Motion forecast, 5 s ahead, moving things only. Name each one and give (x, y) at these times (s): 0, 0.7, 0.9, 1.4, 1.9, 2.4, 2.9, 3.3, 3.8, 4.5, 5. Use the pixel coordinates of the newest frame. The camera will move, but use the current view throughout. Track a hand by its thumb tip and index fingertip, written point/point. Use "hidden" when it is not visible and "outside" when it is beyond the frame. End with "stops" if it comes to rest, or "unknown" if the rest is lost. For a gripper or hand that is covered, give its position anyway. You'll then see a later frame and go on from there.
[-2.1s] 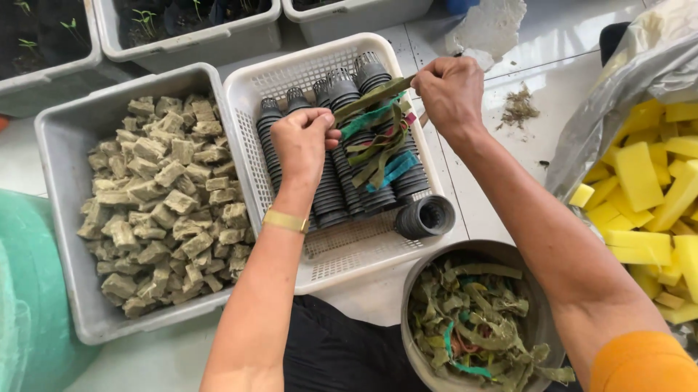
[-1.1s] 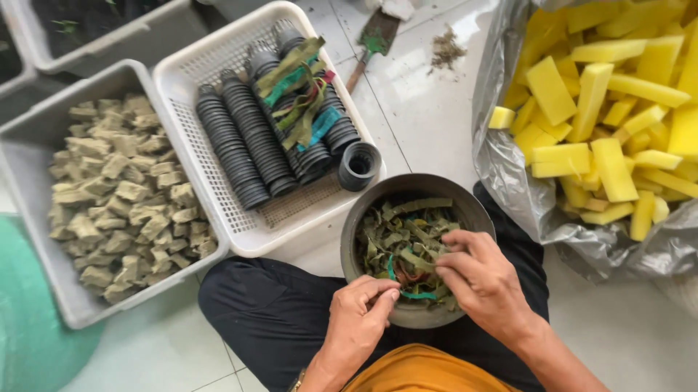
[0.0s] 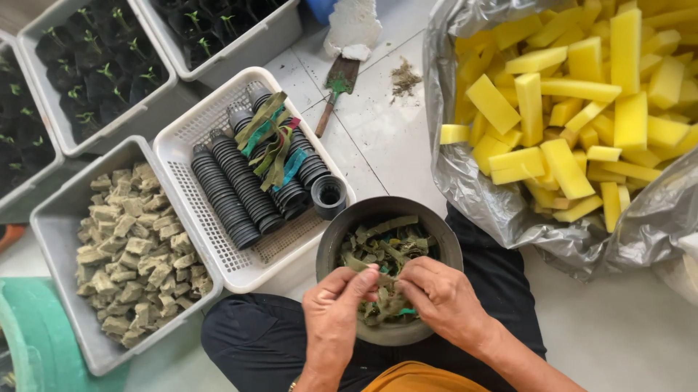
olive green fabric strip: (373, 273) (366, 278) (382, 271) (380, 290) (388, 297) (380, 307) (385, 309) (389, 321) (387, 327) (384, 321) (389, 328)
left hand: (370, 274)/(376, 272) (362, 271)/(372, 278) (361, 277)/(371, 264) (385, 307)/(385, 305) (383, 316)/(385, 316) (385, 324)/(382, 322) (383, 330)/(377, 333) (388, 337)/(380, 335) (386, 342)/(378, 341) (377, 345)/(371, 349) (379, 351)/(373, 355)
right hand: (401, 285)/(403, 279) (382, 317)/(378, 298) (400, 298)/(398, 288) (395, 302)/(390, 288) (407, 287)/(407, 287) (385, 312)/(385, 300) (396, 319)/(395, 298) (400, 327)/(402, 317) (396, 322)/(398, 310) (395, 316)/(399, 311) (402, 309)/(402, 295)

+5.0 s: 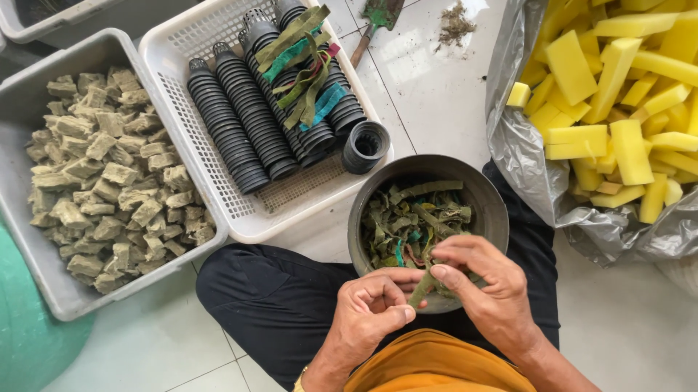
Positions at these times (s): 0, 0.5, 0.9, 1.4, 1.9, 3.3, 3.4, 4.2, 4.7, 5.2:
olive green fabric strip: (423, 287) (417, 296) (422, 305) (415, 301) (419, 312) (445, 267) (445, 266) (418, 276) (426, 302) (431, 279)
left hand: (410, 311)/(403, 314) (399, 322)/(393, 326) (406, 334)/(400, 336) (392, 342)/(389, 341) (397, 364)/(386, 360) (404, 297)/(414, 297) (402, 296)/(411, 294) (404, 299)/(412, 288) (413, 311)/(418, 301) (408, 308)/(412, 306)
right hand: (439, 269)/(439, 255) (463, 252)/(466, 247) (436, 278)/(437, 273) (433, 283)/(431, 263) (461, 255)/(455, 255) (445, 272)/(437, 283) (448, 268)/(434, 266) (428, 288)/(428, 267) (434, 307)/(419, 289) (460, 263)/(459, 259)

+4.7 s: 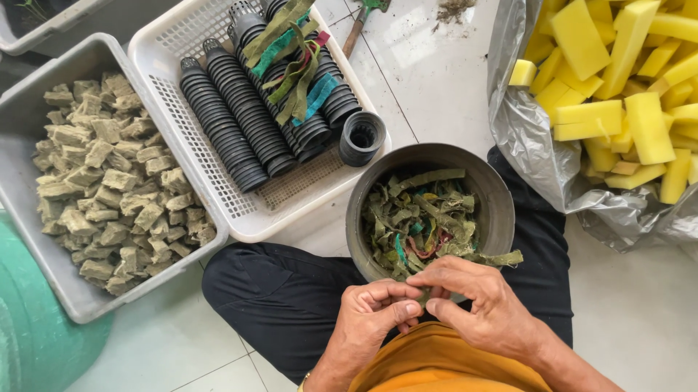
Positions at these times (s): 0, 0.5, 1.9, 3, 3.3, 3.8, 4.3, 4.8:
olive green fabric strip: (425, 296) (431, 272) (420, 284) (408, 281) (419, 283) (425, 293) (423, 304) (421, 310)
left hand: (412, 306)/(418, 295) (409, 302)/(413, 300) (404, 304)/(418, 281) (401, 284)/(407, 285) (413, 290)/(417, 284) (419, 305)/(422, 287) (421, 311)/(421, 302) (418, 319)/(426, 292)
right hand: (433, 302)/(417, 284) (458, 255)/(458, 252) (445, 274)/(443, 274) (448, 275)/(450, 277) (435, 289)/(434, 271) (460, 270)/(463, 263) (444, 281)/(445, 277) (434, 292)/(433, 279)

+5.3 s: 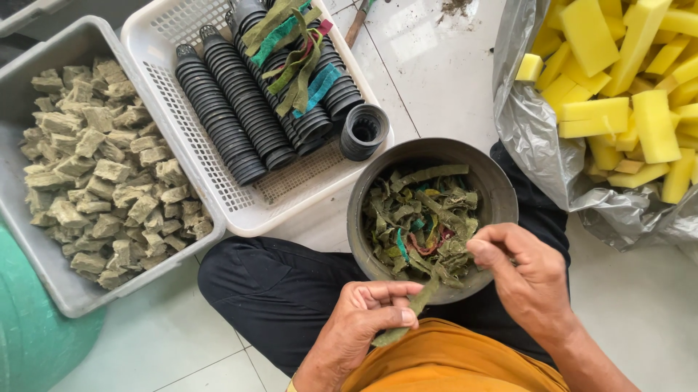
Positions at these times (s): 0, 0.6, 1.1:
left hand: (409, 312)/(421, 290) (424, 304)/(427, 284) (419, 311)/(425, 286)
right hand: (476, 244)/(476, 245) (434, 297)/(436, 294) (459, 271)/(457, 260)

